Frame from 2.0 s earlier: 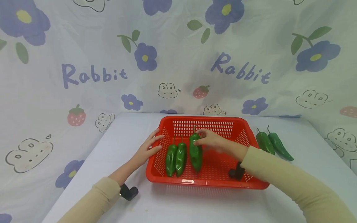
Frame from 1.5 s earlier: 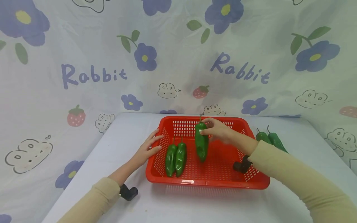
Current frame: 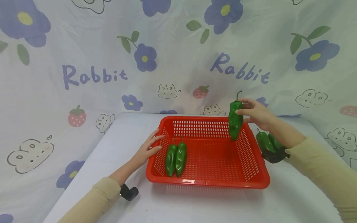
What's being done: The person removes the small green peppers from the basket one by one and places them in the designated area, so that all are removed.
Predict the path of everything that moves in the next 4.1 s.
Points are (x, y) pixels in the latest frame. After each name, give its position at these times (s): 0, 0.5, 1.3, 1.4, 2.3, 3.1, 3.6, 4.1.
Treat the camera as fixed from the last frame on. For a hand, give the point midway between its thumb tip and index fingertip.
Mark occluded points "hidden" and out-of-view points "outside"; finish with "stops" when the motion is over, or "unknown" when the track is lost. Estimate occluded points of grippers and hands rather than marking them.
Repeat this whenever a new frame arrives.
green pepper: (235, 120) (252, 118) (276, 119) (278, 120) (287, 129) (289, 136) (290, 140) (289, 142)
right hand: (231, 105) (249, 104) (274, 106) (276, 106) (286, 114) unknown

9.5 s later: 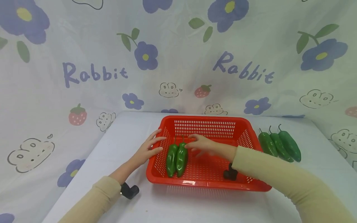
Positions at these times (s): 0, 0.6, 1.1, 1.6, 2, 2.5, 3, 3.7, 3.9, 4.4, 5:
green pepper: (182, 159) (182, 159) (182, 159) (181, 159) (184, 158) (187, 150) (191, 141) (200, 132) (206, 130) (220, 128) (240, 128)
right hand: (181, 143) (178, 149) (176, 150) (176, 150) (178, 148) (181, 139) (186, 128) (197, 119) (203, 117) (217, 116) (238, 115)

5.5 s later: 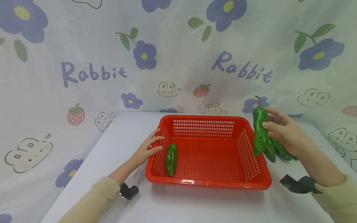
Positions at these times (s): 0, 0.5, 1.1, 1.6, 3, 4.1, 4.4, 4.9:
green pepper: (260, 131) (276, 138) (287, 149) hidden (287, 175) (289, 176) stops
right hand: (258, 117) (275, 125) (287, 136) unknown

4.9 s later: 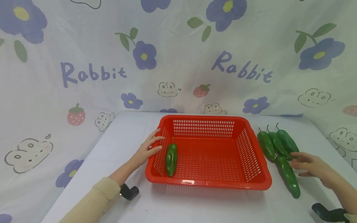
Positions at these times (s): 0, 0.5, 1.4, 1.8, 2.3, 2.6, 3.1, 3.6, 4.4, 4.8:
right hand: (287, 160) (287, 151) (264, 124) (249, 118) (221, 119) (211, 119) (199, 122) (187, 128) (173, 139) (169, 145)

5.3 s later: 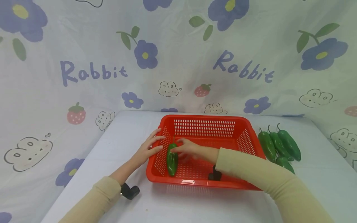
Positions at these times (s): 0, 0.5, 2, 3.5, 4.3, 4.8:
green pepper: (172, 159) (171, 160) (176, 158) (197, 148) (220, 139) (237, 136)
right hand: (167, 148) (164, 150) (166, 148) (188, 135) (211, 125) (230, 120)

